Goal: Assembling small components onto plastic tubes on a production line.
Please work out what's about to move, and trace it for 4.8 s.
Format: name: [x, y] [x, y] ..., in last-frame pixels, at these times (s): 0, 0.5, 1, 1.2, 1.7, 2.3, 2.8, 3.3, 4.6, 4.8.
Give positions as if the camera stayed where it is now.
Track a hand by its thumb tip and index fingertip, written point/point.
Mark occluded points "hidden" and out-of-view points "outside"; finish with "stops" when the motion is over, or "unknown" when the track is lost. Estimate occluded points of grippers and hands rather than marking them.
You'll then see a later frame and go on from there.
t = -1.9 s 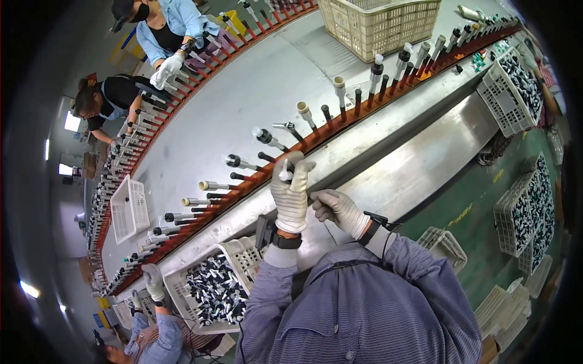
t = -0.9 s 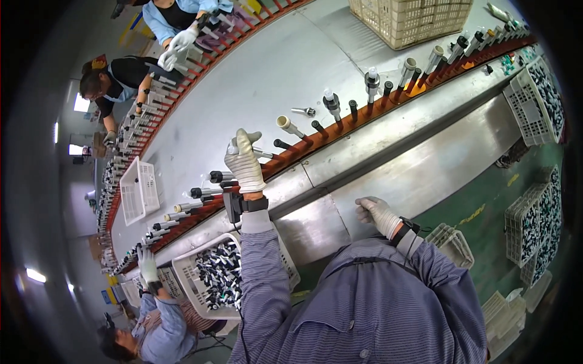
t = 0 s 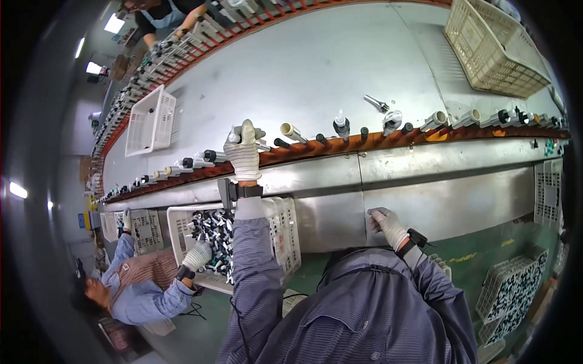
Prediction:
black and white pump head: [235, 136] [182, 183] [182, 183] [182, 183] [182, 183] [182, 183] hidden hidden hidden hidden
black and white pump head: hidden hidden hidden [249, 250] [241, 257] [490, 327] hidden [440, 168] [149, 201] [144, 218]
left hand: [249, 121]/[255, 130] [220, 196]/[214, 188] [256, 243]/[244, 235] [258, 244]/[248, 233] [243, 242]/[238, 234] [396, 197]/[388, 190] [401, 108]/[398, 100] [325, 123]/[325, 117] [186, 162]/[192, 165] [179, 168]/[182, 171]
right hand: [373, 212]/[368, 214] [380, 231]/[376, 231] [379, 239]/[375, 240] [379, 239]/[375, 240] [381, 239]/[378, 240] [397, 233]/[394, 235] [416, 233]/[411, 234] [407, 227]/[403, 230] [353, 228]/[354, 230] [361, 237]/[361, 238]

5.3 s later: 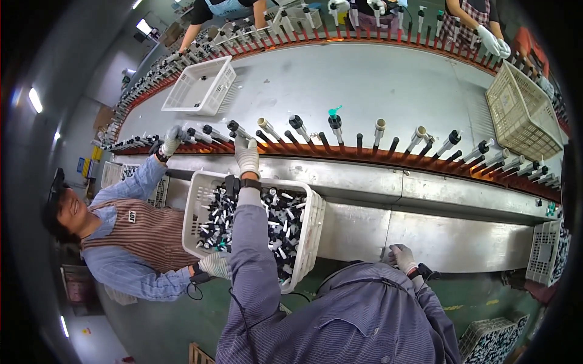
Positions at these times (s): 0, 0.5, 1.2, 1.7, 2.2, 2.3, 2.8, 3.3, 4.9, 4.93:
black and white pump head: hidden hidden hidden hidden hidden hidden hidden [319, 202] [455, 226] [457, 225]
left hand: [253, 138]/[246, 134] [295, 215]/[287, 207] [314, 223]/[307, 215] [321, 218]/[315, 207] [331, 224]/[325, 212] [332, 225]/[327, 212] [333, 220]/[329, 211] [322, 209]/[317, 199] [461, 231]/[459, 224] [462, 229]/[460, 222]
right hand: [392, 246]/[390, 251] [393, 247]/[390, 251] [409, 248]/[406, 251] [415, 247]/[412, 249] [423, 245]/[419, 248] [424, 245]/[420, 248] [431, 241]/[427, 244] [442, 240]/[437, 241] [456, 245]/[459, 227] [458, 245]/[460, 228]

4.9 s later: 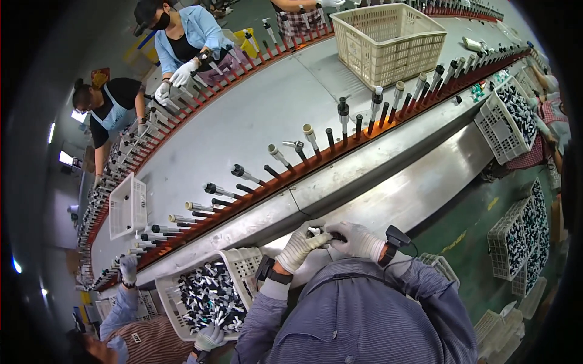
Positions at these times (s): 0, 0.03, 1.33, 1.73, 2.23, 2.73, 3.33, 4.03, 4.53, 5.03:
black and white pump head: [314, 232] [315, 231] [187, 181] [280, 194] [357, 200] [381, 198] [370, 194] [249, 141] [227, 161] [190, 179]
black and white pump head: [336, 236] [338, 234] [332, 222] [329, 202] [347, 230] [354, 226] [345, 237] [349, 228] [335, 225] [304, 226]
left hand: [322, 233]/[322, 225] [321, 232]/[321, 223] [192, 178]/[199, 170] [296, 214]/[292, 202] [340, 228]/[339, 216] [352, 216]/[345, 203] [351, 212]/[349, 208] [254, 130]/[256, 135] [232, 154]/[237, 160] [199, 173]/[206, 178]
right hand: [334, 244]/[327, 226] [336, 243]/[330, 226] [333, 222]/[327, 221] [328, 198]/[321, 200] [343, 217]/[340, 224] [348, 209]/[348, 215] [345, 217]/[342, 223] [347, 211]/[341, 219] [333, 211]/[328, 218] [303, 214]/[300, 221]

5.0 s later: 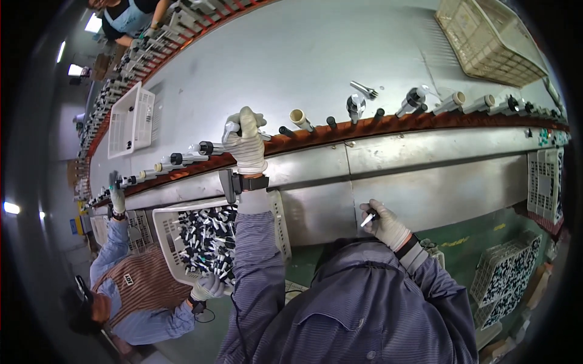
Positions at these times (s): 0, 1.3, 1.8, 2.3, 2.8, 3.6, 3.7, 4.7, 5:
black and white pump head: [370, 217] [481, 255] [443, 265] [249, 190] [170, 179] [140, 168] [138, 166] [115, 216] [115, 216]
left hand: [246, 112]/[255, 121] [424, 235]/[435, 213] [393, 202]/[389, 193] [242, 133]/[237, 125] [193, 140]/[192, 133] [155, 155]/[162, 150] [154, 156]/[160, 151] [212, 249]/[204, 242] [252, 260]/[247, 247]
right hand: [374, 202]/[366, 209] [435, 213]/[431, 194] [414, 233]/[411, 207] [377, 238]/[368, 233] [356, 225]/[352, 225] [325, 212]/[325, 213] [323, 212]/[323, 213] [337, 246]/[336, 243] [354, 254]/[351, 253]

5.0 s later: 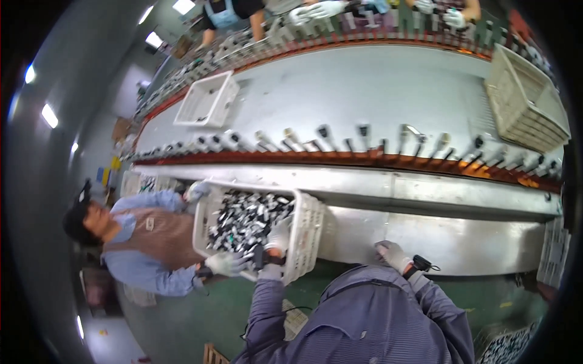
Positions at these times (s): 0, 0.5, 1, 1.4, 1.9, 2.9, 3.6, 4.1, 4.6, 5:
black and white pump head: hidden hidden hidden hidden hidden hidden [392, 230] [417, 246] [408, 239] [411, 216]
black and white pump head: hidden hidden hidden hidden hidden hidden hidden [427, 264] [417, 253] [424, 237]
left hand: [295, 227]/[294, 217] [309, 232]/[304, 225] [312, 234]/[309, 224] [311, 235]/[309, 231] [304, 232]/[295, 223] [292, 228]/[276, 222] [403, 234]/[400, 227] [423, 257]/[422, 243] [406, 248]/[410, 232] [417, 227]/[416, 213]
right hand: [380, 245]/[378, 247] [416, 247]/[412, 249] [428, 251]/[422, 253] [432, 255]/[426, 256] [432, 258]/[427, 260] [442, 259]/[437, 261] [442, 248]/[436, 250] [432, 252]/[423, 248] [413, 251]/[409, 238] [425, 239]/[421, 226]

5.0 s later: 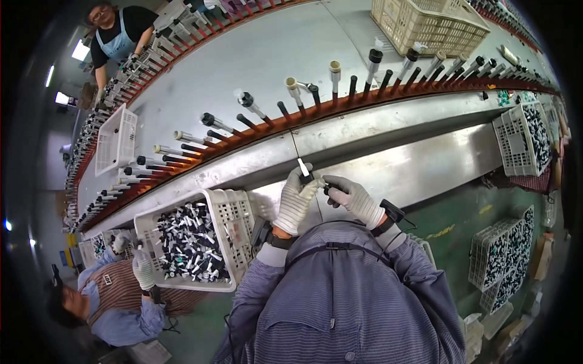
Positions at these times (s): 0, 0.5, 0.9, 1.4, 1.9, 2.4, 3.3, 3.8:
black and white pump head: [304, 173] [314, 176] [327, 192] [332, 157] [330, 114] [287, 49] [212, 88] [179, 120]
black and white pump head: [331, 189] [339, 178] [345, 184] [349, 161] [356, 166] [374, 180] [334, 169] [321, 181]
left hand: [317, 182]/[310, 167] [318, 188]/[314, 165] [333, 202]/[329, 178] [344, 155]/[345, 148] [348, 104]/[346, 111] [303, 37]/[303, 44] [224, 73]/[231, 86] [188, 110]/[194, 115]
right hand: [331, 192]/[324, 179] [342, 174]/[334, 167] [341, 182]/[337, 182] [346, 155]/[341, 156] [353, 162]/[348, 161] [369, 168]/[364, 169] [328, 160]/[325, 164] [316, 171]/[314, 171]

